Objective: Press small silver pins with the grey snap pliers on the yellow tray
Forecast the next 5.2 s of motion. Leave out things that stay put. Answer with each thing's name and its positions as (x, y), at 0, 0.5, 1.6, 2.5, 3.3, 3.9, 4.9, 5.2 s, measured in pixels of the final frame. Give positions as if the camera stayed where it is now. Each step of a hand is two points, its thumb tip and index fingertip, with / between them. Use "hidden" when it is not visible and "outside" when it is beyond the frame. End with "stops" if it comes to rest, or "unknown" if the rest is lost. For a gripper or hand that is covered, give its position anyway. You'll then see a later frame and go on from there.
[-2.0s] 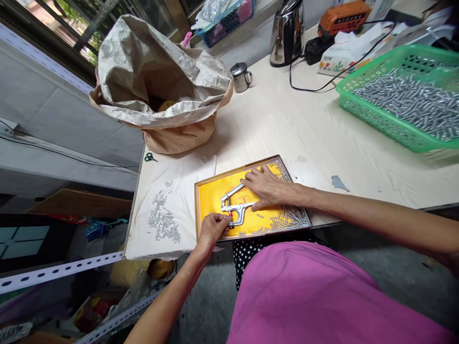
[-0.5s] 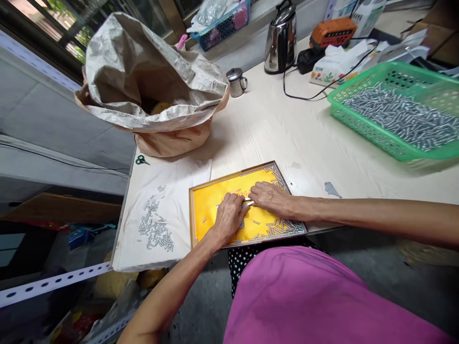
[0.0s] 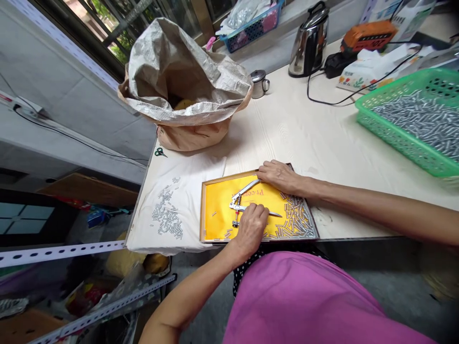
grey snap pliers: (240, 204) (246, 209) (251, 205) (246, 204) (246, 205) (246, 206) (258, 201) (256, 203)
left hand: (268, 218)/(270, 219) (234, 214)/(228, 216) (170, 206)/(169, 212) (223, 209)/(222, 210) (239, 216)/(237, 220) (241, 215)/(236, 221) (259, 203)/(257, 202) (259, 206)/(259, 197)
right hand: (262, 179)/(261, 182) (257, 217)/(259, 212) (260, 210)/(269, 212) (263, 208)/(261, 211) unknown

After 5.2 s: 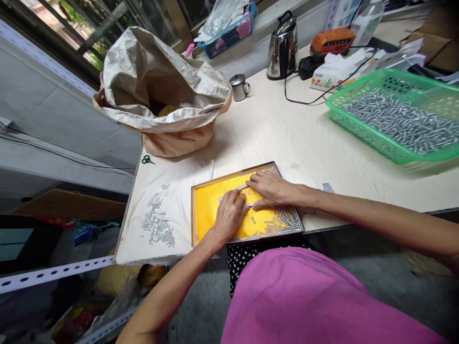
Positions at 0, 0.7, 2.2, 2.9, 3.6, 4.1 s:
grey snap pliers: (245, 203) (236, 210) (229, 207) stops
small silver pin: hidden hidden (199, 211) (198, 223) (211, 219) (227, 219)
left hand: (248, 206)/(248, 197) (232, 215)/(232, 216) (206, 210)/(206, 209) (199, 224)/(200, 225) (213, 219)/(212, 218) (228, 217)/(226, 221)
right hand: (251, 204)/(251, 189) (249, 214)/(255, 209) (197, 210)/(205, 209) (198, 219)/(202, 221) (246, 216)/(247, 210) (249, 207)/(250, 212)

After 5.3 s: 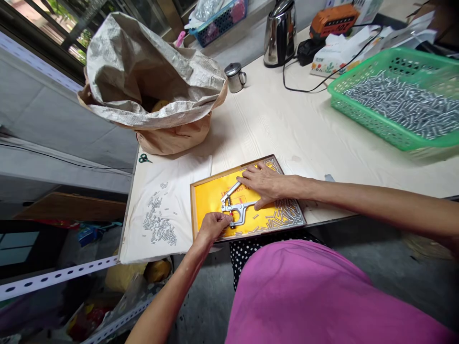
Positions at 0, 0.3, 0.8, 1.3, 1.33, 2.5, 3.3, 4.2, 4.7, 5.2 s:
grey snap pliers: (237, 205) (238, 205) (246, 201) (250, 200) (250, 200) (241, 193) (235, 204) (235, 204) (235, 205) (233, 210)
left hand: (237, 216)/(227, 226) (232, 215)/(228, 224) (250, 205)/(246, 186) (250, 204)/(248, 201) (250, 204)/(248, 199) (235, 213)/(238, 213) (175, 217)/(180, 218) (229, 210)/(225, 213) (231, 214)/(226, 216) (231, 217)/(226, 220)
right hand: (251, 204)/(242, 183) (253, 206)/(249, 189) (256, 203)/(252, 188) (256, 198)/(257, 200) (256, 199)/(256, 197) (265, 167)/(266, 169) (250, 176)/(256, 178) (247, 174)/(254, 177) (242, 187)/(245, 178) (245, 214)/(239, 183)

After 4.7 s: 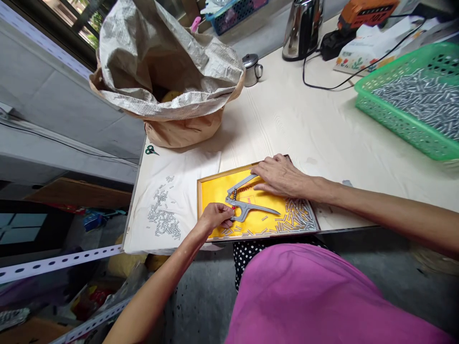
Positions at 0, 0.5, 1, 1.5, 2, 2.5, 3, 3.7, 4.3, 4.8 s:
left hand: (239, 212)/(233, 215) (238, 216)/(232, 219) (237, 213)/(230, 196) (243, 200)/(241, 186) (249, 204)/(250, 198) (223, 201)/(226, 195) (173, 208)/(177, 210) (239, 211)/(239, 215) (239, 214)/(238, 218) (243, 217)/(238, 225)
right hand: (253, 186)/(255, 177) (254, 214)/(249, 182) (258, 209)/(243, 188) (254, 191)/(248, 189) (250, 201)/(252, 184) (257, 179)/(263, 178) (257, 179)/(264, 178) (258, 177)/(263, 176) (261, 175)/(262, 176) (262, 177)/(262, 179)

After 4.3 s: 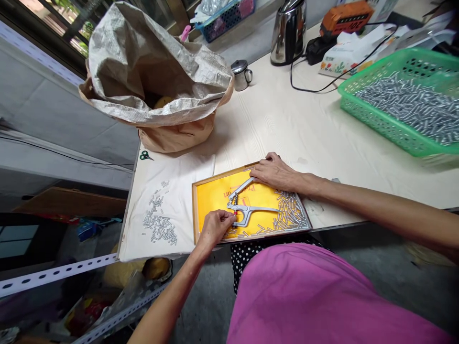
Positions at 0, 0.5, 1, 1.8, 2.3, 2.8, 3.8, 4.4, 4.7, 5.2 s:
grey snap pliers: (245, 206) (245, 209) (247, 203) (247, 207) (247, 210) (247, 212) (247, 206) (248, 197) (252, 197) (260, 188)
left hand: (234, 217)/(234, 220) (238, 219)/(233, 227) (243, 214)/(237, 218) (243, 217)/(237, 222) (240, 222)/(238, 226) (239, 222)/(238, 226) (252, 215)/(242, 189) (244, 200)/(243, 198) (247, 198)/(250, 179) (263, 208)/(266, 206)
right hand: (254, 177)/(256, 177) (256, 179)/(255, 180) (254, 173)/(251, 174) (257, 177)/(256, 178) (257, 181)/(254, 183) (258, 183)/(258, 184) (253, 207)/(242, 191) (253, 195)/(257, 196) (254, 194)/(263, 187) (279, 169)/(276, 173)

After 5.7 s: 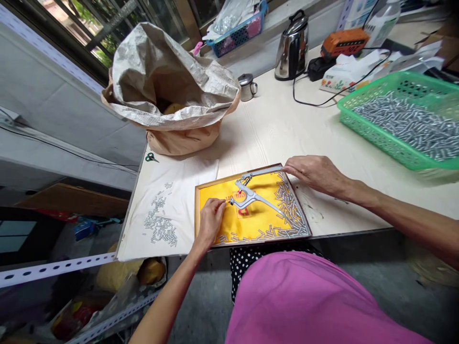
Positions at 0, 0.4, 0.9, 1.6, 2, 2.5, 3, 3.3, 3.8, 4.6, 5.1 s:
grey snap pliers: (251, 194) (249, 173) (243, 207) (249, 206) (248, 206) (247, 206) (243, 206) (243, 207) (243, 207) (240, 223) (240, 222)
small silver pin: hidden hidden hidden hidden hidden hidden hidden (229, 213) (232, 216) (230, 230) (229, 230)
left hand: (222, 202)/(225, 203) (266, 211)/(272, 203) (167, 223)/(172, 221) (169, 224)/(171, 225) (169, 223)/(171, 225) (170, 220)/(173, 222) (207, 214)/(208, 211) (230, 212)/(228, 213) (236, 214)/(232, 217) (229, 230)/(229, 232) (228, 228)/(227, 231)
right hand: (284, 169)/(288, 173) (288, 153)/(290, 161) (258, 178)/(263, 182) (262, 177)/(267, 179) (261, 178)/(267, 180) (259, 177)/(265, 180) (257, 179)/(267, 180) (256, 179)/(264, 179) (255, 179)/(263, 179) (252, 240)/(246, 198) (257, 226)/(250, 199)

